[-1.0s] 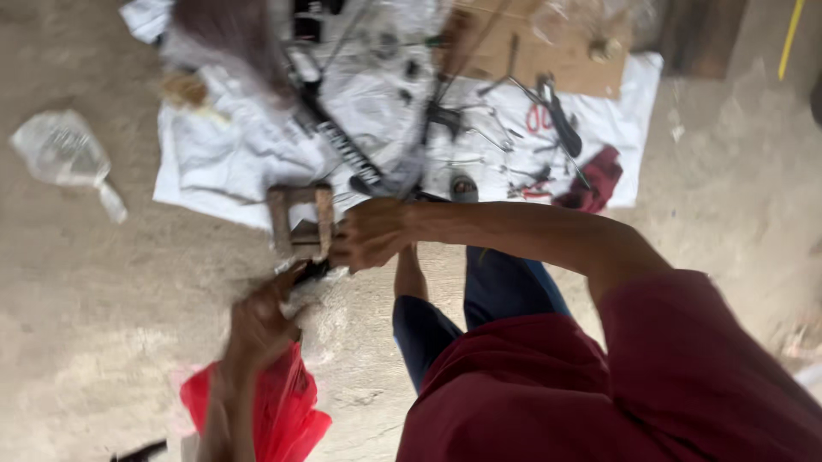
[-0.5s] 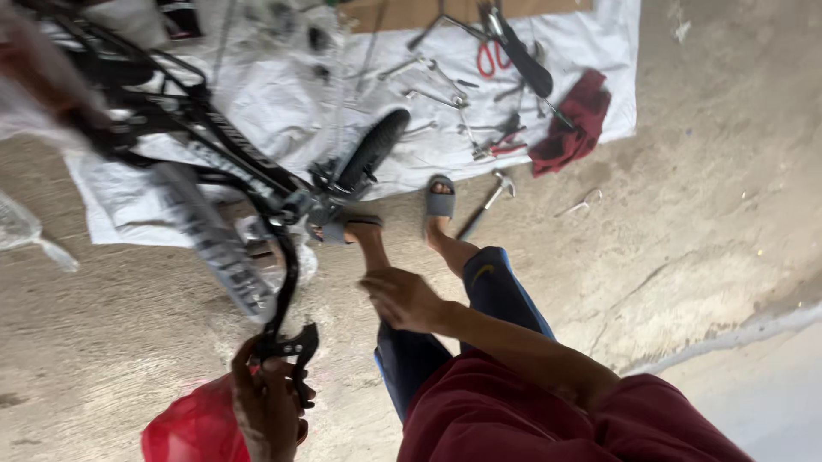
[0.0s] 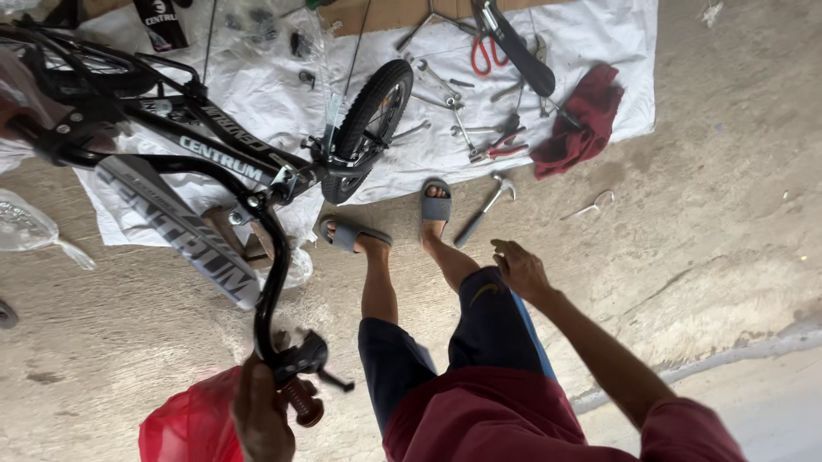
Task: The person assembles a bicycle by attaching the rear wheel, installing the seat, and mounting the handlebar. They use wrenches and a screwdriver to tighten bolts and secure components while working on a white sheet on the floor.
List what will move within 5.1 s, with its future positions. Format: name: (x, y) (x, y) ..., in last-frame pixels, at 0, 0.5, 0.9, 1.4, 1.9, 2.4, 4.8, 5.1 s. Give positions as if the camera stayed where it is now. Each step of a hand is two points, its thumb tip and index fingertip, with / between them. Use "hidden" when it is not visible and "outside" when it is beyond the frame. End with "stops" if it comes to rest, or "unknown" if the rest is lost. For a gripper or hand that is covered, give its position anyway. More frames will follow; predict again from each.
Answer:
black Centrum bicycle: (205, 135) (183, 144) (146, 172) (169, 183) (82, 200) (125, 197) hidden (164, 190)
left hand: (262, 367)/(276, 345) (212, 392)/(213, 371) (108, 379)/(100, 363) (141, 356)/(113, 345) (169, 356)/(141, 365) (172, 317)/(149, 312) unknown
right hand: (492, 255)/(489, 239) (449, 274)/(450, 263) (453, 277)/(451, 264) (332, 223)/(319, 169) (317, 216)/(326, 185) (376, 272)/(380, 249) (580, 37)/(584, 33) (440, 184)/(439, 181)

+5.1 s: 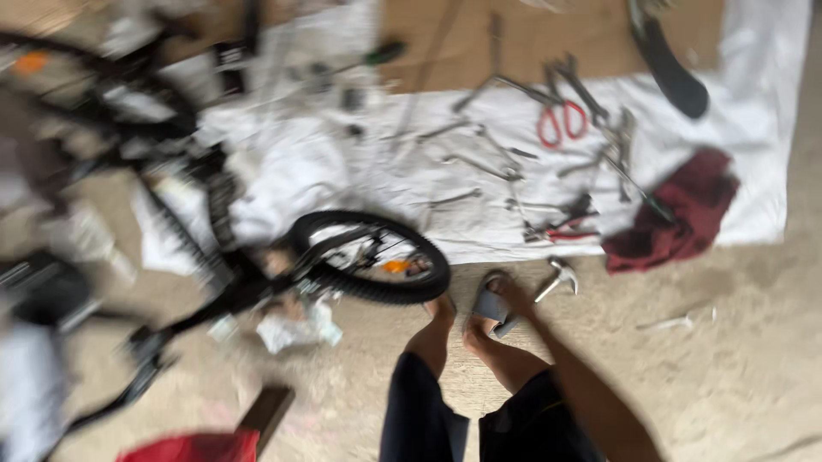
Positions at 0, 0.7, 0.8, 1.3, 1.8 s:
black Centrum bicycle: (193, 231) (100, 270) (78, 289) (123, 279) (198, 232)
left hand: (79, 421)/(40, 426) (95, 445)/(50, 444) (114, 454)/(72, 454) outside (61, 452)/(24, 446)
right hand: (486, 269)/(487, 265) (543, 302)/(545, 302) (537, 308)/(541, 305) (491, 348)/(501, 355) (605, 427)/(598, 419)

